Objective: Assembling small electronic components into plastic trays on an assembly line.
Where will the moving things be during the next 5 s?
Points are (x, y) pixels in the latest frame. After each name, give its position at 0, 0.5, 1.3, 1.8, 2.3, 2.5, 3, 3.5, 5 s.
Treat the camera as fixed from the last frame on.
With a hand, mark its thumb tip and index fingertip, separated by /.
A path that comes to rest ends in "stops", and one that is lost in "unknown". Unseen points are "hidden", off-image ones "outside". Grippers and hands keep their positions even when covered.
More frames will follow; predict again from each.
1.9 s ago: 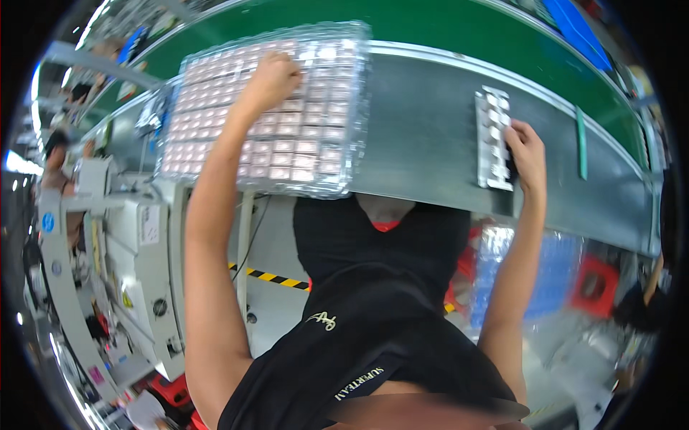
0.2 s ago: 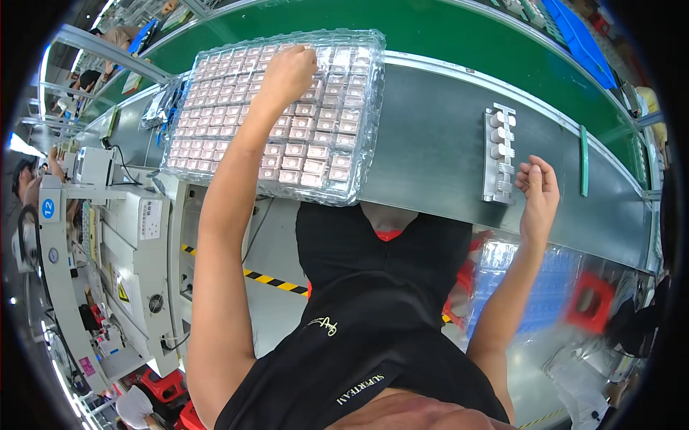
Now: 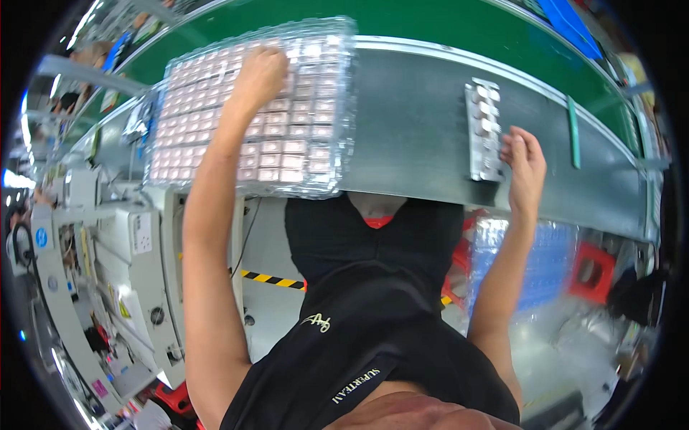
small pink component: (490, 143) (494, 109) (512, 103) (507, 101) (502, 100) (513, 105) (509, 105) (509, 105) (502, 104)
small pink component: (483, 126) (483, 126) (485, 123) (452, 100) (414, 86) (328, 27) (282, 55) (282, 55) hidden
left hand: (279, 67)/(280, 67) (298, 56)/(298, 56) (484, 130)/(479, 119) (448, 104)/(450, 91) (410, 85)/(410, 72) (328, 33)/(330, 21) (279, 50)/(282, 49) (274, 56)/(276, 54) (465, 104)/(458, 94)
right hand: (516, 135)/(509, 128) (493, 106)/(494, 105) (521, 102)/(514, 101) (515, 101)/(509, 92) (506, 101)/(507, 92) (524, 105)/(518, 94) (517, 104)/(514, 95) (516, 103)/(512, 94) (505, 99)/(501, 92)

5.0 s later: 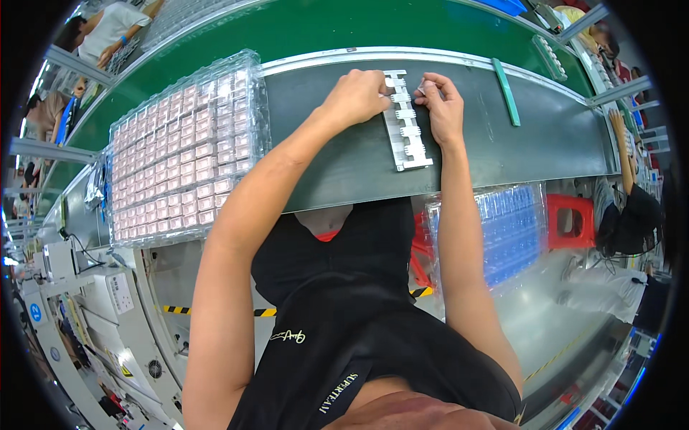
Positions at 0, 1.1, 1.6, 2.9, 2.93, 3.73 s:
small pink component: (424, 88) (435, 89) (430, 87) (207, 67) (207, 67) hidden
small pink component: (389, 99) (208, 74) hidden hidden hidden hidden
left hand: (385, 98)/(377, 91) (206, 77)/(208, 75) (398, 84)/(419, 74) (211, 66)/(212, 63) (215, 62)/(217, 60) (394, 84)/(397, 81)
right hand: (428, 82)/(424, 76) (438, 83)/(434, 77) (437, 86)/(434, 78) (445, 80)/(429, 77) stops

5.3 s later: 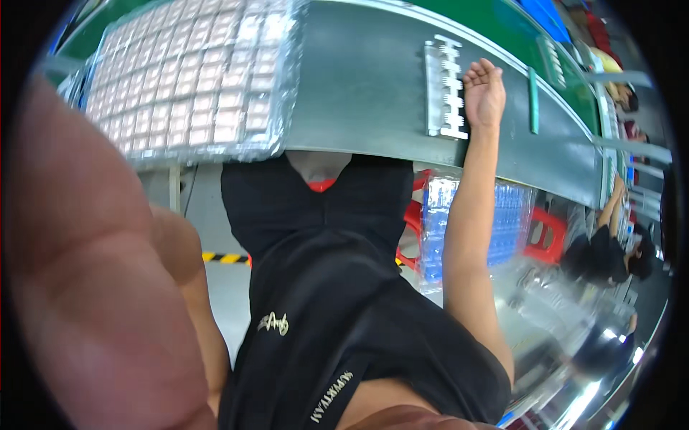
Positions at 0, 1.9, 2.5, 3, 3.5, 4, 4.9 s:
slotted metal fixture: (446, 88) (446, 88) (453, 84) (519, 96) (513, 95) (520, 91) (519, 90)
green strip: (534, 101) (534, 101) (534, 101) (534, 96) (528, 93) (526, 85) (532, 92)
left hand: (108, 172)/(131, 75) (74, 217)/(88, 227) (383, 121)/(393, 114) (387, 128)/(393, 123) (401, 133)/(398, 131) (397, 134)/(393, 132) (387, 134)/(392, 130)

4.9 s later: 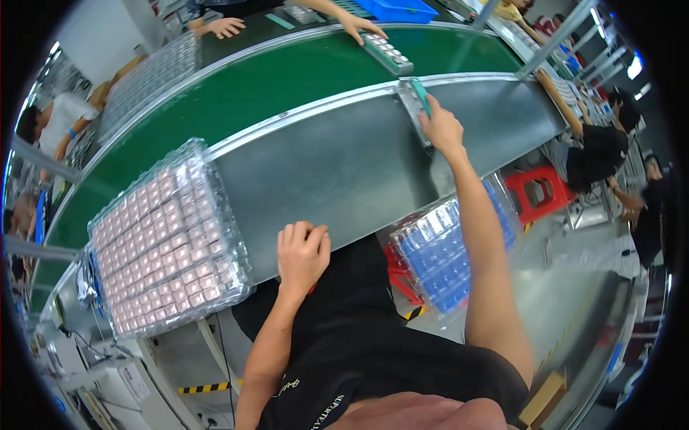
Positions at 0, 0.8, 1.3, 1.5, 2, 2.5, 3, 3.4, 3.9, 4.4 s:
slotted metal fixture: (415, 111) (469, 90) (467, 84) (468, 84) stops
green strip: (424, 103) (476, 82) (473, 76) (474, 76) (479, 83) stops
left hand: (323, 235)/(324, 231) (317, 242)/(319, 236) (309, 246)/(312, 240) (308, 245)/(312, 239) (317, 237)/(319, 233) (311, 261)/(313, 255) (310, 270)/(312, 264) unknown
right hand: (421, 113)/(429, 97) (474, 90)/(478, 79) (473, 86)/(477, 76) (471, 86)/(478, 75) (399, 94)/(400, 81) (356, 112)/(353, 101) (361, 110)/(359, 102) (362, 110)/(361, 101) unknown

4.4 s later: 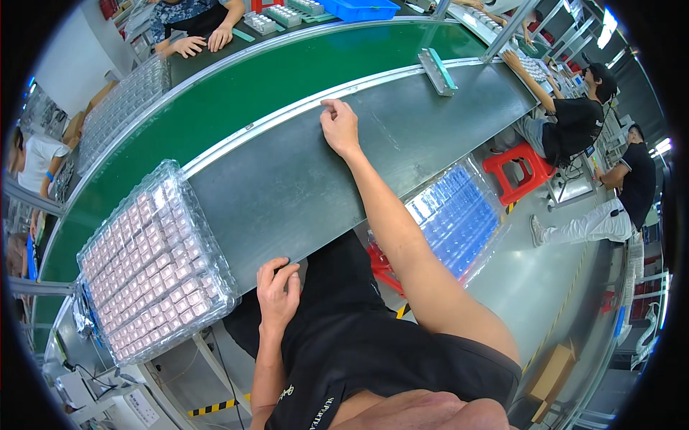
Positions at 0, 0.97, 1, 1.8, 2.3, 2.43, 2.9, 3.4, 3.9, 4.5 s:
clear plastic tray stack of pink components: (154, 269) (154, 269) (154, 269) (154, 269) (162, 255) (162, 256) (165, 264) stops
left hand: (293, 274)/(294, 267) (308, 269)/(308, 263) (310, 269)/(310, 263) (144, 330)/(141, 324) (105, 330)/(110, 333) (103, 325)/(109, 329) (106, 326)/(111, 326) (105, 329)/(115, 328) (105, 331)/(111, 331) (103, 330)/(109, 330)
right hand: (328, 110)/(324, 103) (343, 104)/(343, 94) (347, 103)/(346, 94) (338, 102)/(336, 91) (338, 104)/(336, 94) (339, 106)/(337, 95) (322, 108)/(322, 99) (301, 118)/(300, 110) stops

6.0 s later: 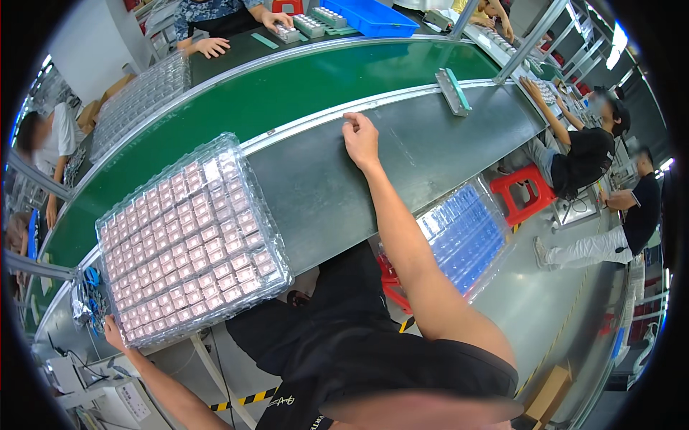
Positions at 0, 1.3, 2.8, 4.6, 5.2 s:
left hand: (105, 315)/(111, 316) (92, 337)/(93, 328) (505, 327)/(482, 305) (114, 318)/(116, 316) (114, 319)/(115, 318)
right hand: (347, 122)/(346, 116) (351, 119)/(351, 111) (306, 130)/(310, 129) unknown

